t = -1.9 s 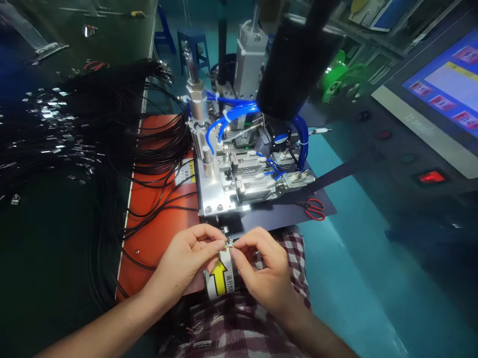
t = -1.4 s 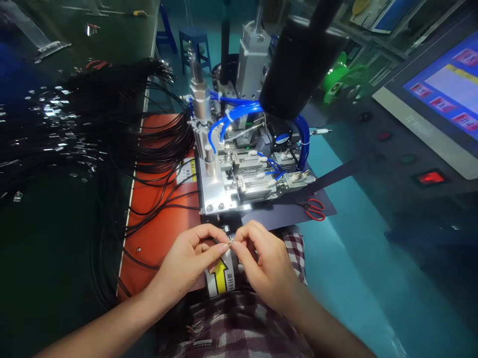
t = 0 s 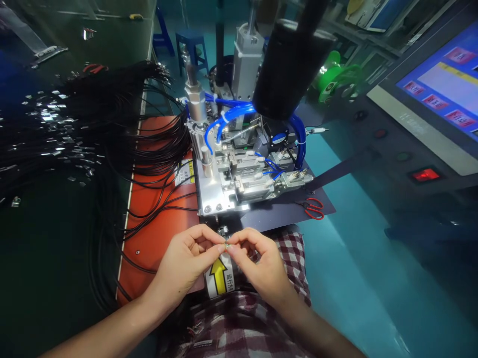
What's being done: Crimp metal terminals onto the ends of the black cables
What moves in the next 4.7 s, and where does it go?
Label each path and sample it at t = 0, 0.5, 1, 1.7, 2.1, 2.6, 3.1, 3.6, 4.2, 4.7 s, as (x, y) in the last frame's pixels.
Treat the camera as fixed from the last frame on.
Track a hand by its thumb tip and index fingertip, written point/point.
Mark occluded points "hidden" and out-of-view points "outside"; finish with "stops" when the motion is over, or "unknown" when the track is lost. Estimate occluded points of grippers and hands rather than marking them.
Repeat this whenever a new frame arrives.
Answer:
black cable with stripped wire ends: (144, 270) (144, 268) (144, 265) (148, 259) stops
left hand: (230, 244)/(223, 244) (222, 252)/(226, 258) (219, 242)/(222, 240) (208, 241)/(223, 230) (209, 242)/(224, 230) (209, 243)/(224, 231) (208, 244)/(224, 229) (206, 241)/(224, 229) (211, 241)/(223, 232) (210, 241)/(223, 231)
right hand: (230, 246)/(229, 249) (231, 247)/(236, 256) (232, 232)/(236, 241) (229, 224)/(232, 231) (230, 224)/(233, 232) (231, 225)/(233, 233) (230, 225)/(233, 232) (230, 225)/(233, 233) (232, 224)/(231, 227) (233, 224)/(232, 231)

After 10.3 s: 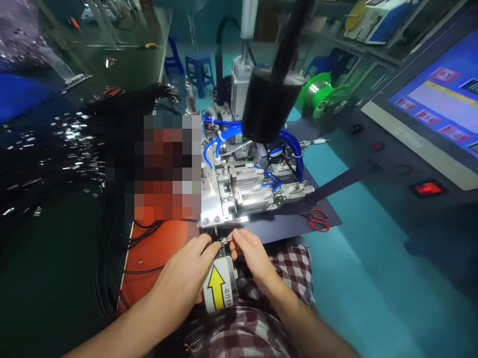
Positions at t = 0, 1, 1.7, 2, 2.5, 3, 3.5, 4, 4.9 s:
black cable with stripped wire ends: (148, 271) (140, 274) (158, 235) stops
black cable with stripped wire ends: hidden hidden hidden hidden (131, 296) (181, 277) (144, 293) stops
left hand: (204, 262)/(221, 246) (182, 279)/(195, 253) (182, 286)/(184, 255) (179, 247)/(186, 225) (110, 299)/(120, 312) (178, 287)/(187, 280) (220, 276)/(225, 256) (226, 262)/(231, 249) (226, 253)/(224, 260)
right hand: (233, 229)/(230, 241) (228, 235)/(229, 245) (241, 233)/(238, 243) (244, 237)/(243, 249) (258, 240)/(258, 252) (232, 264)/(229, 257) (231, 269)/(230, 265) (237, 251)/(237, 259) (230, 258)/(234, 272)

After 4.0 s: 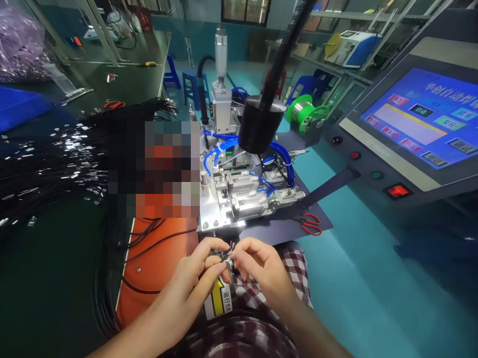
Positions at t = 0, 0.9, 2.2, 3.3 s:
left hand: (226, 263)/(230, 251) (226, 254)/(224, 262) (229, 257)/(229, 257) (227, 257)/(225, 267)
right hand: (236, 252)/(236, 260) (229, 261)/(234, 274) (229, 262)/(232, 267) (232, 256)/(234, 264)

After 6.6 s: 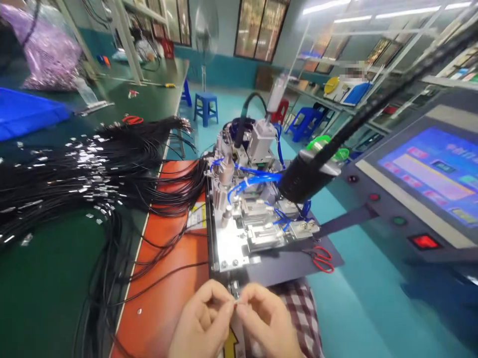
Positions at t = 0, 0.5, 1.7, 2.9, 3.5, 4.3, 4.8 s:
black cable with stripped wire ends: (153, 353) outside outside outside outside outside outside
left hand: (242, 302)/(232, 316) (244, 307)/(238, 318) (240, 309)/(235, 315) (242, 309)/(236, 314) (240, 310)/(236, 317) (249, 317)/(243, 319) (244, 311)/(242, 305)
right hand: (236, 309)/(240, 316) (240, 327)/(243, 335) (244, 314)/(247, 320) (244, 313)/(247, 317) (245, 312)/(248, 318) (246, 309)/(249, 323) (250, 302)/(253, 315)

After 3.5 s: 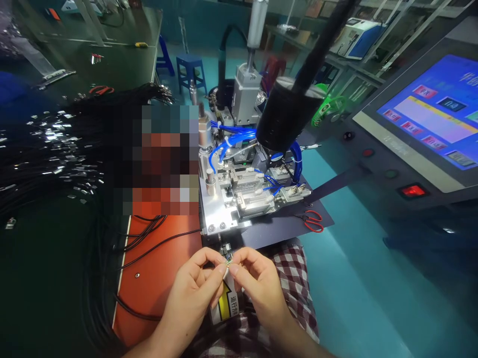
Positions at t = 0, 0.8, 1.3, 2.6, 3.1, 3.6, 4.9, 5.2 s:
black cable with stripped wire ends: (147, 316) (147, 318) (142, 314) (148, 285) stops
left hand: (226, 264)/(224, 270) (233, 269)/(228, 271) (230, 264)/(229, 260) (206, 262)/(227, 247) (206, 262)/(226, 247) (208, 259)/(226, 247) (207, 262)/(228, 248) (206, 263)/(227, 248)
right hand: (229, 265)/(233, 270) (230, 263)/(235, 273) (235, 257)/(239, 267) (233, 243)/(237, 250) stops

